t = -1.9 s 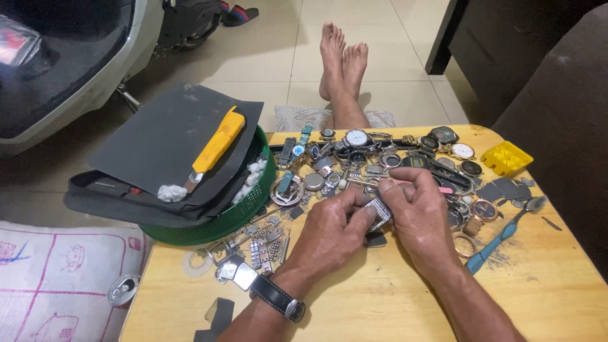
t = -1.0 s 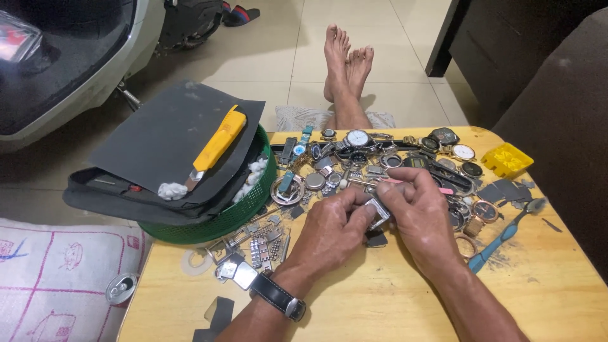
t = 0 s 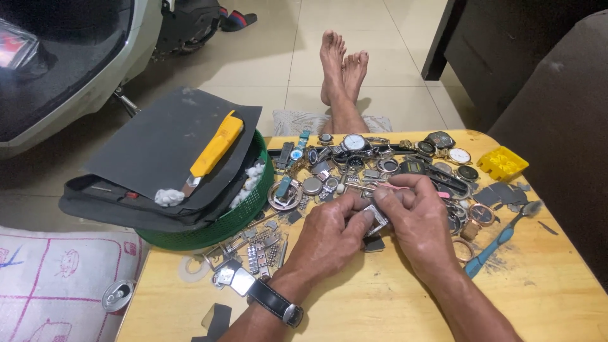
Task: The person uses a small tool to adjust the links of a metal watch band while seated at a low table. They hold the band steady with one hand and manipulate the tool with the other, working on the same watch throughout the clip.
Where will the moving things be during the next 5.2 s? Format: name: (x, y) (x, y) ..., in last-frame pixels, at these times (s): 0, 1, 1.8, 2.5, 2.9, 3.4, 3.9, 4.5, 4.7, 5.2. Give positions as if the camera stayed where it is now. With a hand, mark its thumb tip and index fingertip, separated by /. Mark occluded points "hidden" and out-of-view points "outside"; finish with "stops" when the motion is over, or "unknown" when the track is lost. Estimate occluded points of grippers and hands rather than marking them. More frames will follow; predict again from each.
silver metal link-band watch: (375, 219) (379, 215) (378, 216) (374, 217) (373, 216) (375, 212) (371, 204) (370, 201) (369, 203) (368, 206)
left hand: (366, 216)/(371, 212) (366, 214)/(372, 211) (365, 214)/(372, 211) (366, 211)/(372, 209) (363, 211)/(370, 209) (365, 211)/(372, 209) (359, 206)/(366, 203) stops

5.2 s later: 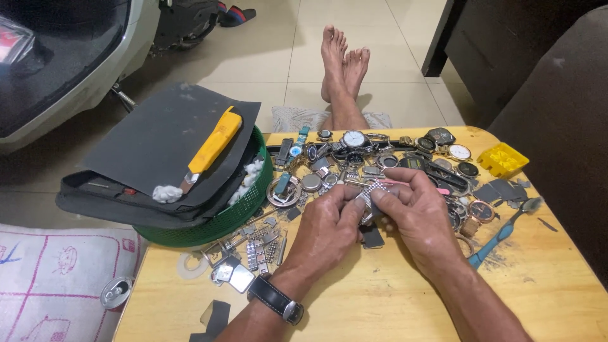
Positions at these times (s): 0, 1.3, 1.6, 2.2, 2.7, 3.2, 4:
right hand: (374, 191)/(388, 172) (375, 189)/(387, 177) (369, 194)/(382, 180) (383, 183)/(390, 175) (373, 189)/(385, 174) (370, 193)/(384, 178) (381, 178)/(389, 172)

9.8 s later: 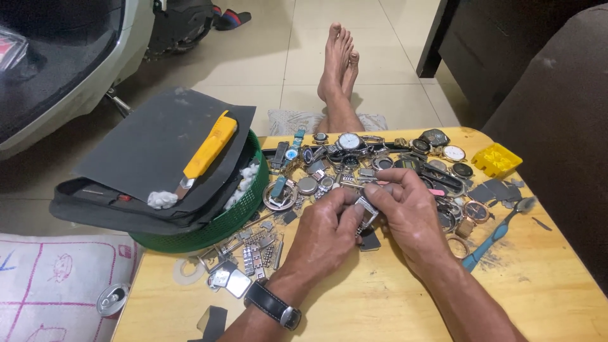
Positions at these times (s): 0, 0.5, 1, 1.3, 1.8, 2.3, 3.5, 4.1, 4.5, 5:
silver metal link-band watch: (366, 212) (364, 202) (364, 211) (362, 209) (366, 210) (370, 215) (361, 208) (354, 203) stops
left hand: (361, 211)/(366, 211) (353, 204)/(359, 201) (354, 206)/(361, 202) (351, 204)/(358, 202) (354, 205)/(362, 203) (359, 210)/(366, 209) (351, 205)/(363, 207) (341, 194)/(353, 200) stops
right hand: (370, 191)/(378, 174) (364, 194)/(375, 179) (365, 189)/(374, 176) (364, 194)/(374, 178) (372, 187)/(381, 175) (373, 185)/(382, 176) (366, 190)/(377, 182) (366, 196)/(375, 187) (365, 193)/(375, 182) (364, 199)/(372, 188)

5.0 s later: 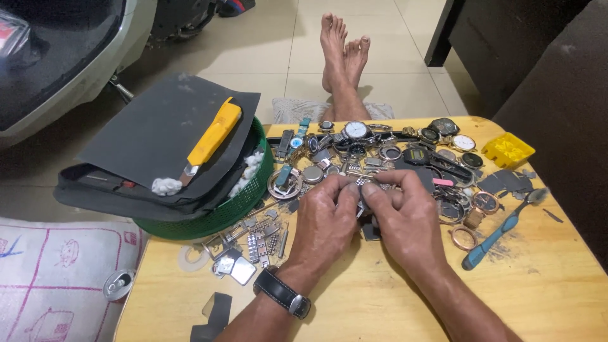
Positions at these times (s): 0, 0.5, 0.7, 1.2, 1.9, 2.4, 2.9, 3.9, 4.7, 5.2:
silver metal link-band watch: (361, 198) (365, 199) (364, 198) (362, 206) (367, 206) (367, 206) (366, 207) (357, 198) (362, 209) (362, 211)
left hand: (349, 189)/(361, 193) (352, 191)/(365, 191) (348, 189)/(359, 192) (351, 195)/(365, 199) (357, 199)/(368, 202) (358, 201)/(366, 197) (356, 201)/(368, 197) (349, 189)/(355, 189) (346, 183)/(357, 200) (345, 182)/(354, 202)

